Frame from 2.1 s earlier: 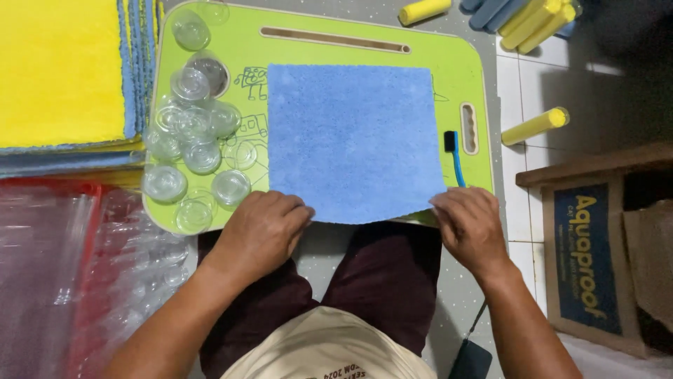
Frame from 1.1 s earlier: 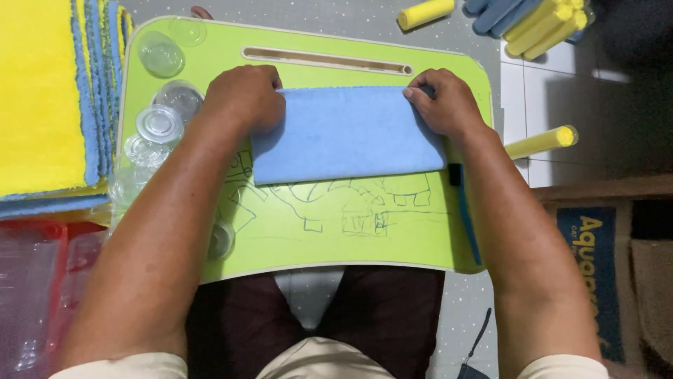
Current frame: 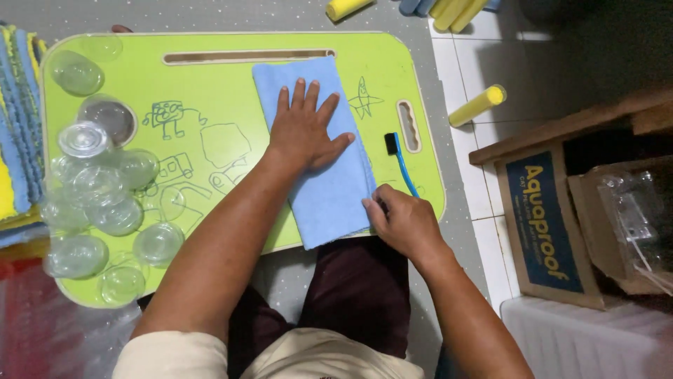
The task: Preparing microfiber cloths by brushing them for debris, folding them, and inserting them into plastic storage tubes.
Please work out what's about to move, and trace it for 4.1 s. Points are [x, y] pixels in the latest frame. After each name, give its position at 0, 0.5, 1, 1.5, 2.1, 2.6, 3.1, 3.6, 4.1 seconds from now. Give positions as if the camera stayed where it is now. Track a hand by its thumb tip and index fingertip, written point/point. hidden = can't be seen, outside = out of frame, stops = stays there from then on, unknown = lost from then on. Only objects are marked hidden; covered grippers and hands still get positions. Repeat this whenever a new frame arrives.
blue microfiber cloth: [318, 151] [327, 151] [326, 152] [331, 152] [333, 150] stops
left hand: [351, 134]/[333, 97] [367, 139]/[349, 100] [351, 130]/[332, 84] [357, 131]/[339, 85] [357, 131]/[340, 84] [357, 132]/[339, 84] [351, 127]/[336, 86] [348, 174]/[335, 142] [309, 270]/[293, 243]
right hand: [367, 204]/[375, 203] [375, 205]/[381, 197] [331, 227]/[335, 186] [332, 227]/[338, 185] [308, 237]/[306, 197] [331, 215]/[335, 177] [328, 214]/[338, 176] [330, 213]/[338, 177] [310, 212]/[303, 192]

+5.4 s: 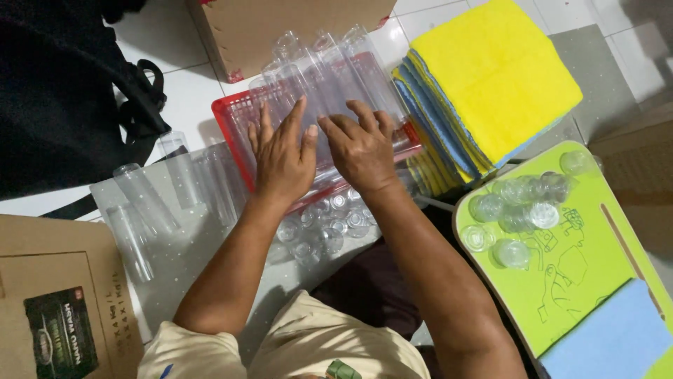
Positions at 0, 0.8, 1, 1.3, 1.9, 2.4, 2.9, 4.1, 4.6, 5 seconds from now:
blue microfiber cloth: [610, 342] [610, 342] [610, 342] [610, 342] [610, 342] [610, 342] [603, 350] [592, 353] [598, 350] [592, 337]
clear plastic tube: hidden [547, 183] [616, 275] [604, 297] [555, 253] stops
left hand: [312, 131]/[302, 101] [508, 300]/[527, 238] [588, 375]/[622, 325] [613, 370]/[624, 334] [564, 343]/[578, 303] [546, 371]/[588, 353] [525, 361]/[566, 370] [541, 373]/[541, 365] [560, 366]/[566, 359] [597, 334]/[582, 319]
right hand: [329, 126]/[319, 122] [521, 270]/[510, 264] [594, 332]/[581, 324] [614, 341]/[608, 332] [543, 296]/[553, 293] [557, 357]/[572, 349] outside outside outside outside

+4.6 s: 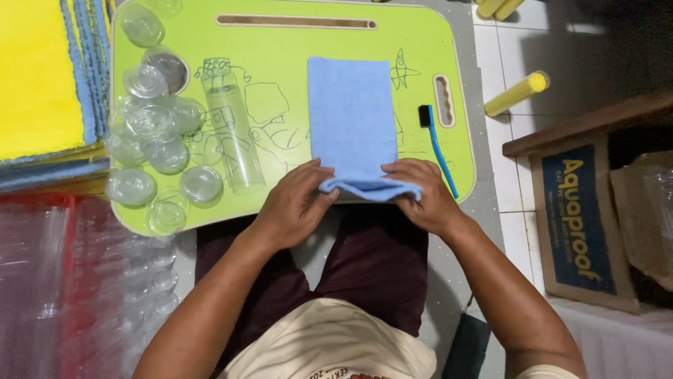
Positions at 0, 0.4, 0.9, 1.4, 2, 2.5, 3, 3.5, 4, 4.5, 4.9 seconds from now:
blue microfiber cloth: [354, 131] [355, 116] [353, 115] [351, 113] [352, 115] [353, 115] [354, 116] [355, 113] [363, 140] [354, 140] [357, 140]
left hand: [334, 195]/[335, 181] [331, 129]/[321, 127] [367, 153]/[365, 127] [354, 162]/[353, 127] [349, 155]/[348, 124] [354, 154]/[354, 124] [388, 165]/[380, 134] [372, 150]/[372, 125] [340, 132]/[355, 98] [328, 154]/[331, 138] [334, 149]/[332, 142]
right hand: [391, 197]/[382, 176] [393, 141]/[396, 153] [387, 139]/[402, 150] [350, 156]/[355, 122] [351, 156]/[354, 125] [371, 97]/[364, 81] [348, 80]/[357, 64] [356, 79]/[360, 73] [373, 139]/[364, 132] [383, 157]/[372, 146] [382, 152]/[379, 137]

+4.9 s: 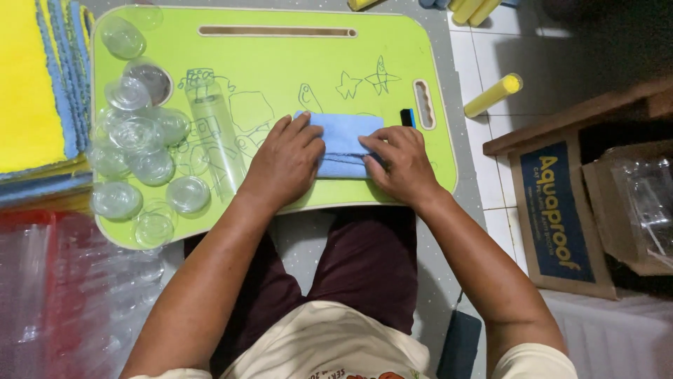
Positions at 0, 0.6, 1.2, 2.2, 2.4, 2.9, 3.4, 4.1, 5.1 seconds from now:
blue microfiber cloth: [342, 145] [342, 148] [340, 147] [339, 145] [339, 146] [340, 140] [337, 138] [340, 133] [335, 131]
left hand: [320, 154]/[318, 148] [331, 174]/[331, 146] [332, 177]/[332, 146] [327, 174]/[323, 162] [324, 169]/[320, 165] [320, 158]/[317, 152] [316, 151]/[310, 155] [316, 144]/[310, 148] [322, 140]/[311, 137]
right hand: [367, 156]/[363, 141] [364, 173]/[366, 158] [346, 184]/[346, 147] [347, 178]/[349, 159] [341, 178]/[342, 161] [354, 158]/[352, 149] [353, 151]/[352, 143] [329, 163]/[328, 145] [339, 129]/[333, 123]

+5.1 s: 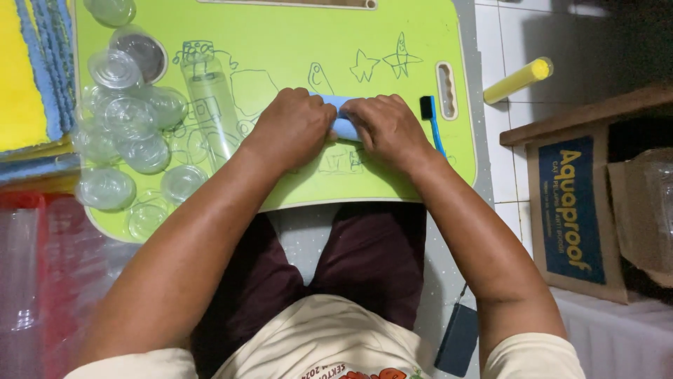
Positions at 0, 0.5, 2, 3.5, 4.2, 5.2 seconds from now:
blue microfiber cloth: [347, 118] [351, 115] [347, 115] [364, 144] [358, 173] [318, 157]
clear plastic tube: [213, 117] [213, 117] [213, 117] [223, 117] [256, 73] [251, 86]
left hand: [332, 127]/[320, 124] [331, 120]/[328, 118] [331, 116]/[329, 112] [261, 127]/[216, 89] [268, 90]/[245, 70] [282, 112]/[239, 83]
right hand: [351, 116]/[345, 109] [337, 132]/[342, 109] [344, 103]/[353, 109] [348, 159]/[345, 137] [347, 183]/[347, 160] [306, 167]/[318, 144]

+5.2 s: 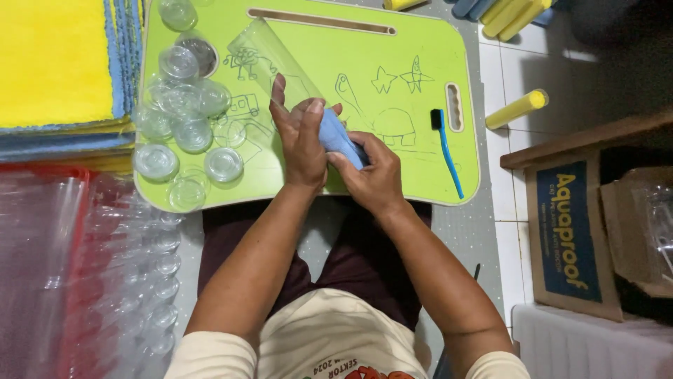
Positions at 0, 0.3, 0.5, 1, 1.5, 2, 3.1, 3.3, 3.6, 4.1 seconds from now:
blue microfiber cloth: [343, 146] [332, 153] [337, 151] [328, 145] [324, 136] [317, 125] [313, 124] [311, 123] [300, 115] [304, 112]
clear plastic tube: [287, 86] [273, 84] [279, 85] [285, 89] [297, 99] [300, 103] [295, 100] [293, 98] [292, 106] [302, 109]
left hand: [317, 103]/[280, 80] [302, 103]/[269, 82] [310, 108]/[280, 83] [310, 110]/[288, 87] [315, 121]/[303, 107] [327, 128]/[308, 109] [312, 121]/[306, 109] [322, 125]/[310, 109] [316, 124]/[311, 113] [324, 124]/[321, 119]
right hand: [331, 155]/[343, 135] [331, 178]/[333, 141] [339, 173]/[348, 142] [344, 178]/[351, 151] [345, 171]/[364, 151] [347, 169]/[368, 156] [340, 175]/[354, 161] [341, 175]/[354, 162] [339, 168]/[346, 151] [344, 161]/[347, 143]

